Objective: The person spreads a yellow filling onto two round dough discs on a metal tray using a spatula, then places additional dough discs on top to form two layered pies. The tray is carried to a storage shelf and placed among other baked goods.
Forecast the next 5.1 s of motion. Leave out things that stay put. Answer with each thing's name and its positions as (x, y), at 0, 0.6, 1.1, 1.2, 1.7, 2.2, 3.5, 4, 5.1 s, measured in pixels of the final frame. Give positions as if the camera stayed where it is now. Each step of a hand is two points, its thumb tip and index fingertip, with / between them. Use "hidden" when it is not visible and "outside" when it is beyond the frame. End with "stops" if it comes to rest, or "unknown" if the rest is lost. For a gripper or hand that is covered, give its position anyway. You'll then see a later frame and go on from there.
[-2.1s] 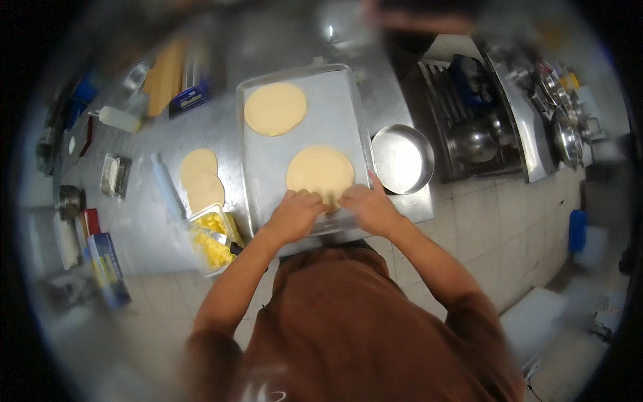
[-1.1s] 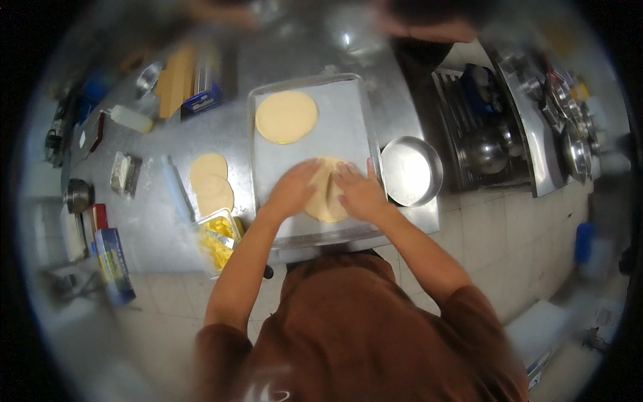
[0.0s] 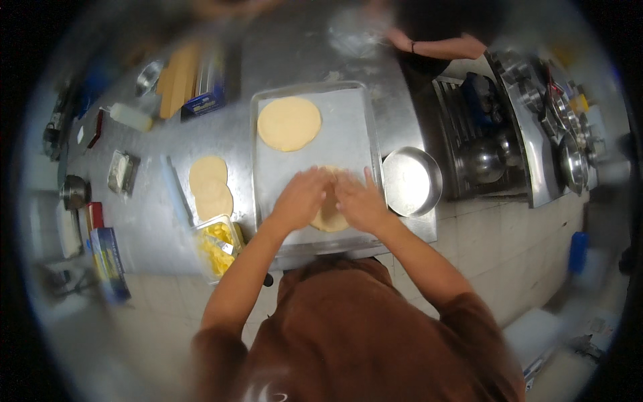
left hand: (320, 194)/(325, 169) (314, 252)/(324, 216) (321, 231)/(321, 196) (316, 228)/(316, 196) (300, 157)/(295, 148) (311, 231)/(317, 213) (304, 239)/(309, 223) (308, 217)/(313, 198) (304, 214)/(303, 194)
right hand: (343, 204)/(334, 184) (341, 231)/(333, 208) (337, 198)/(335, 182) (334, 196)/(332, 181) (343, 191)/(331, 176) (347, 239)/(339, 221) (343, 216)/(343, 195) (328, 211)/(321, 187) (323, 217)/(312, 192)

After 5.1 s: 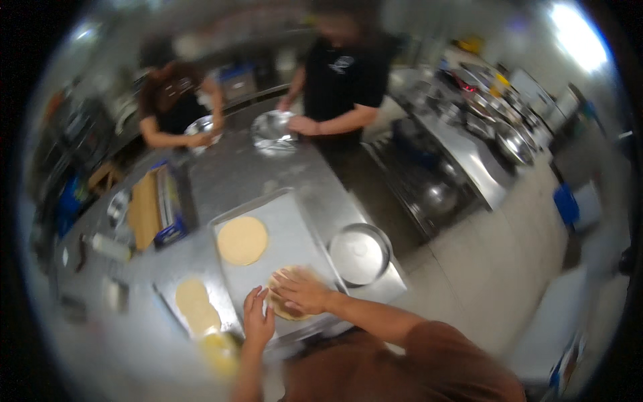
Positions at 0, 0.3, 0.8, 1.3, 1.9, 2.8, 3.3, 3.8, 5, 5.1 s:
clear plastic tub of yellow filling: (221, 354) (221, 354) (221, 354) (221, 354) (221, 354) (221, 354) (221, 354) (221, 354) (203, 342) (204, 341)
left hand: (270, 306)/(264, 291) (303, 301)/(302, 277) (300, 291)/(305, 269) (295, 273)/(280, 243) (313, 359)/(305, 337) (250, 357)/(255, 352) (144, 283)/(156, 275) (187, 289)/(182, 278) (204, 358)/(205, 354) (204, 358)/(206, 353)
right hand: (289, 305)/(272, 287) (359, 320)/(364, 300) outside outside outside outside outside (392, 399)/(401, 392) (239, 354)/(232, 339) (240, 354)/(231, 337)

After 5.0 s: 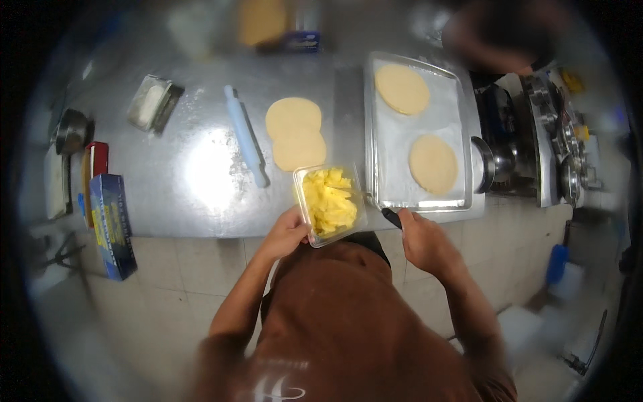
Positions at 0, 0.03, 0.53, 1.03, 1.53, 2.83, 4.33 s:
clear plastic tub of yellow filling: (329, 203) (329, 203) (335, 199) (335, 202) (336, 205) (307, 204) (307, 204)
black-handled metal spatula: (377, 203) (376, 204) (370, 218) (381, 230) (370, 216) (450, 274) (483, 285)
left hand: (309, 226)/(314, 220) (311, 226)/(316, 219) (319, 222)/(321, 218) (315, 225)/(320, 218) (319, 227)/(326, 219) (333, 206)/(330, 192) (369, 214)/(363, 200)
right hand: (402, 233)/(396, 211) (403, 233)/(396, 209) (382, 243)/(381, 223) (404, 258)/(395, 238) (382, 238)/(379, 217) (428, 296)/(430, 287) (453, 303)/(462, 294)

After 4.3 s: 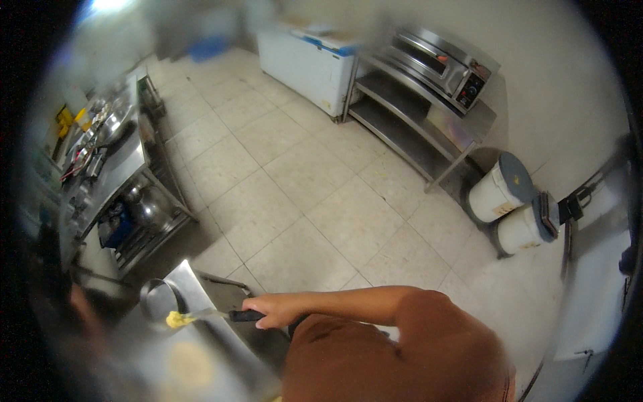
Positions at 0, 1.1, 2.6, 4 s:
black-handled metal spatula: (219, 315) (166, 368) (163, 379) (175, 379)
left hand: outside (224, 372)/(207, 375) (192, 388)/(179, 391) (200, 393)/(187, 397)
right hand: (258, 326)/(246, 315) (177, 357)/(170, 354) (161, 369)/(162, 362) (171, 362)/(170, 359)

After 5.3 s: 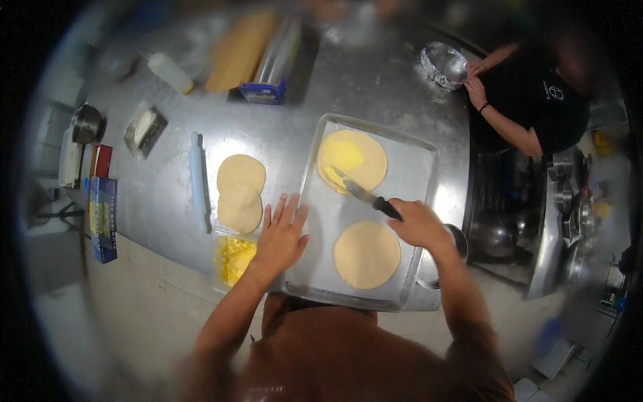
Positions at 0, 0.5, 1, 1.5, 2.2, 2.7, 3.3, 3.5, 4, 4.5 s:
clear plastic tub of yellow filling: (235, 261) (235, 261) (235, 261) (235, 261) (235, 261) (235, 261) (235, 261) (235, 261) (235, 261) (254, 260)
black-handled metal spatula: (367, 196) (375, 164) (407, 171) (451, 187) (371, 188) (366, 197) (369, 194) (376, 196) (308, 247) (255, 275)
left hand: (305, 238)/(304, 208) (307, 241)/(306, 211) (331, 221)/(336, 192) (307, 230)/(308, 201) (295, 245)/(296, 219) (281, 251)/(279, 226) (278, 256)/(277, 232) (262, 265)/(261, 243) (205, 278)/(204, 269) (232, 277)/(236, 270)
right hand: (391, 220)/(391, 208) (396, 191)/(398, 180) (420, 210)/(427, 191) (428, 235)/(437, 203) (394, 231)/(391, 205) (394, 232)/(388, 207) (394, 224)/(392, 205) (401, 226)/(399, 214) (341, 287)/(336, 263) (284, 304)/(270, 287)

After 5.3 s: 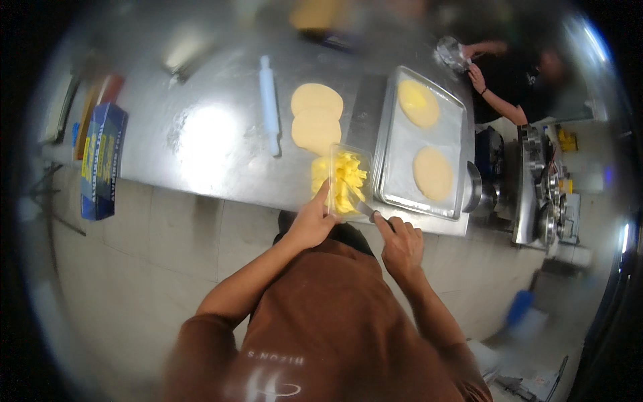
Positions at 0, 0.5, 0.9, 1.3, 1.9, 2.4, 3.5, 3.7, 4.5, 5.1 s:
clear plastic tub of yellow filling: (347, 182) (346, 184) (346, 185) (347, 185) (342, 186) (340, 186) (323, 190) stops
black-handled metal spatula: (364, 207) (376, 200) (364, 209) (362, 218) (361, 196) (366, 200) (452, 140) (445, 130) (423, 141) (429, 133)
left hand: (335, 218)/(326, 181) (322, 217)/(318, 181) (325, 218)/(321, 182) (328, 218)/(324, 183) (322, 219)/(316, 184) (318, 219)/(311, 185) (259, 251)/(252, 246) (263, 253)/(254, 245) (348, 222)/(343, 206) (353, 209)/(347, 191)
right hand: (393, 235)/(380, 216) (405, 229)/(393, 212) (379, 240)/(380, 217) (381, 250)/(381, 229) (386, 224)/(374, 206) (386, 236)/(384, 211) (472, 157)/(465, 152) (465, 149)/(458, 141) (439, 165)/(432, 158) (443, 155)/(437, 149)

